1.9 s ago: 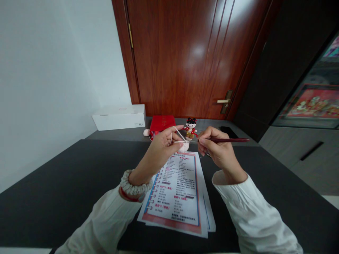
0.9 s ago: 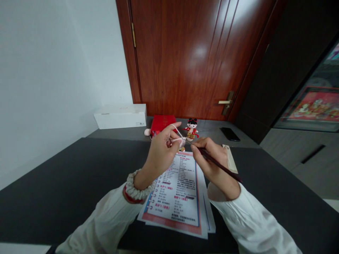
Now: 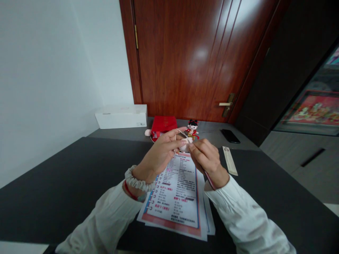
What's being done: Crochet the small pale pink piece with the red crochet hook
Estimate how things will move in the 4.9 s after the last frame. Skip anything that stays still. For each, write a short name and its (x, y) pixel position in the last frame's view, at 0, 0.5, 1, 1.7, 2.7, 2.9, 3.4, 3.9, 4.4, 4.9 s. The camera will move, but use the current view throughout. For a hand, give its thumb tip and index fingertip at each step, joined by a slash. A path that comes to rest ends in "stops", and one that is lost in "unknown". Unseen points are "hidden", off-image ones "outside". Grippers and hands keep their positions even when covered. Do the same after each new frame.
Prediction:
red crochet hook: (203, 168) (215, 148) (216, 152) (214, 162) (216, 162) (205, 171) (216, 149) (214, 165) (215, 162) (214, 155)
small pale pink crochet piece: (185, 145) (181, 140) (180, 142) (179, 146) (179, 150) (180, 146) (180, 148) stops
left hand: (189, 141)/(189, 129) (182, 137)/(179, 121) (181, 140)/(182, 125) (181, 143)/(184, 129) (182, 146)/(184, 131) (182, 144)/(183, 128) (183, 145)/(184, 126) (181, 147)/(185, 132) stops
right hand: (189, 152)/(183, 154) (196, 140)/(198, 147) (196, 148)/(196, 151) (194, 155)/(194, 159) (194, 156)/(194, 159) (189, 156)/(186, 163) (197, 147)/(200, 151) (195, 160)/(192, 166) (195, 159)/(194, 163) (195, 154)/(197, 157)

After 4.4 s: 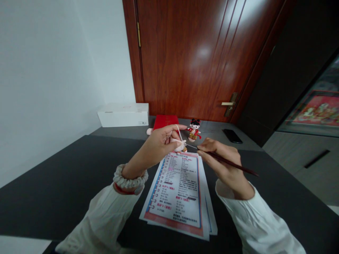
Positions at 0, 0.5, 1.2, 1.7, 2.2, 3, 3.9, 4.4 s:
red crochet hook: (221, 159) (220, 152) (209, 162) (220, 146) (218, 171) (222, 152) (219, 152) (227, 157)
small pale pink crochet piece: (180, 146) (180, 146) (185, 141) (184, 142) (182, 142) (181, 141) (188, 148) (188, 154)
left hand: (182, 144)/(188, 130) (182, 142)/(187, 129) (187, 139)/(186, 118) (186, 138)/(182, 115) (183, 139)/(186, 120) (180, 139)/(186, 122) (191, 144)/(187, 121) (192, 151)/(189, 127)
right hand: (199, 156)/(198, 160) (199, 150)/(201, 154) (193, 151)/(190, 154) (203, 144)/(206, 147) (198, 159)/(195, 166) (201, 147)/(205, 152) (201, 149)/(203, 151) (208, 153)/(212, 156)

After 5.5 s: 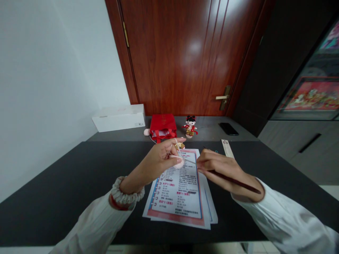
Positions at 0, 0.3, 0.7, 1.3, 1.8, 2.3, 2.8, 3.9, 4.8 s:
red crochet hook: (220, 175) (217, 161) (213, 185) (220, 168) (218, 163) (218, 184) (213, 184) (216, 164) (215, 166)
small pale pink crochet piece: (179, 162) (178, 163) (176, 164) (179, 169) (179, 162) (184, 156) (186, 161) (189, 162) (186, 161)
left hand: (184, 159)/(187, 149) (182, 159)/(185, 144) (181, 160)/(185, 146) (183, 165)/(191, 152) (184, 159)/(188, 147) (184, 155)/(184, 137) (190, 159)/(179, 131) (139, 158)/(143, 150) (160, 151)/(146, 166)
right hand: (202, 173)/(199, 179) (198, 161)/(201, 164) (199, 178)/(194, 184) (201, 171)/(204, 174) (199, 159)/(203, 164) (200, 175)/(198, 178) (195, 172)/(193, 172) (199, 159)/(201, 163) (196, 158)/(198, 162)

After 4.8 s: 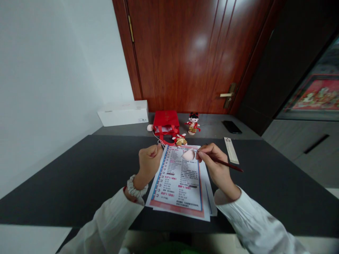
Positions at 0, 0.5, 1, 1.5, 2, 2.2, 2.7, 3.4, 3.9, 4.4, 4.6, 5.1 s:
red crochet hook: (217, 160) (215, 155) (211, 156) (210, 155) (210, 157) (208, 158) (209, 161) (205, 168) (208, 167) (205, 173) (210, 161) (210, 169)
small pale pink crochet piece: (189, 155) (188, 155) (185, 155) (185, 156) (184, 157) (183, 160) (185, 153) (188, 151) (187, 151) (183, 150) (182, 150) (181, 154)
left hand: (164, 144)/(150, 159) (177, 151)/(177, 146) (174, 148)/(166, 152) (179, 145)/(185, 147) (167, 135)/(173, 134) (158, 127)/(168, 129) (186, 154)/(186, 151) (189, 151)/(189, 145) (187, 151)/(190, 146) (183, 151)/(186, 149) (183, 152)/(182, 155) (181, 155)/(179, 159)
right hand: (199, 152)/(201, 157) (199, 150)/(202, 154) (197, 150)/(200, 155) (196, 151)/(199, 155) (195, 152)/(198, 156) (193, 155)/(195, 158) (194, 153)/(196, 156) (192, 158)/(193, 158) (193, 158)/(194, 159) (193, 166)/(191, 168) (194, 157)/(196, 159) (195, 166)/(194, 169)

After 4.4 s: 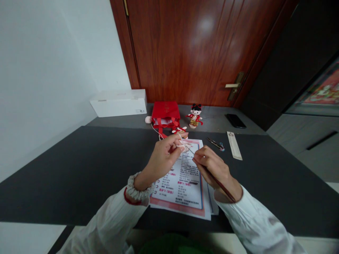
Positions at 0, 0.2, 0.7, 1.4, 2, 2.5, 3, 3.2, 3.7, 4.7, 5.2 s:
red crochet hook: (211, 175) (217, 161) (217, 171) (216, 173) (213, 158) (215, 163) (211, 173) (210, 174) (204, 184) (208, 175) (206, 174)
small pale pink crochet piece: (184, 146) (184, 146) (183, 152) (182, 160) (182, 159) (183, 155) (183, 145) (183, 146) (184, 145) (189, 154) (185, 153)
left hand: (185, 148)/(188, 145) (185, 149)/(184, 152) (183, 152)/(180, 157) (182, 157)/(188, 150) (183, 157)/(189, 150) (182, 153)/(184, 155) (181, 150)/(186, 150) (183, 151)/(184, 151) (180, 152)/(184, 152) (191, 155)/(187, 135) (187, 151)/(182, 133)
right hand: (196, 165)/(194, 168) (198, 155)/(200, 158) (198, 165)/(198, 170) (200, 171)/(197, 176) (198, 156)/(203, 159) (197, 160)/(199, 161) (195, 164)/(197, 166) (195, 165)/(197, 167) (190, 168)/(190, 174) (194, 166)/(195, 165) (194, 163)/(192, 163)

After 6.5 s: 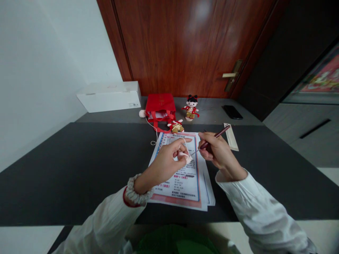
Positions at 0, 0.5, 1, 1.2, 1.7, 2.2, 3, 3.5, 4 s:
red crochet hook: (210, 140) (216, 141) (215, 143) (212, 143) (200, 149) (216, 147) (219, 153) (210, 165) (208, 166)
small pale pink crochet piece: (186, 159) (187, 157) (188, 160) (190, 161) (191, 157) (188, 156) (186, 154) (184, 146) (186, 147)
left hand: (188, 158)/(192, 151) (189, 155)/(191, 142) (189, 158)/(195, 147) (190, 161)/(196, 151) (191, 156)/(193, 142) (189, 153)/(189, 137) (187, 151)/(187, 136) (185, 144)/(185, 134) (189, 146)/(187, 129)
right hand: (197, 133)/(203, 147) (200, 132)/(204, 147) (201, 132)/(204, 150) (201, 133)/(206, 149) (200, 140)/(202, 146) (199, 149)/(204, 151) (198, 151)/(203, 155) (194, 154)/(194, 160) (192, 155)/(189, 158)

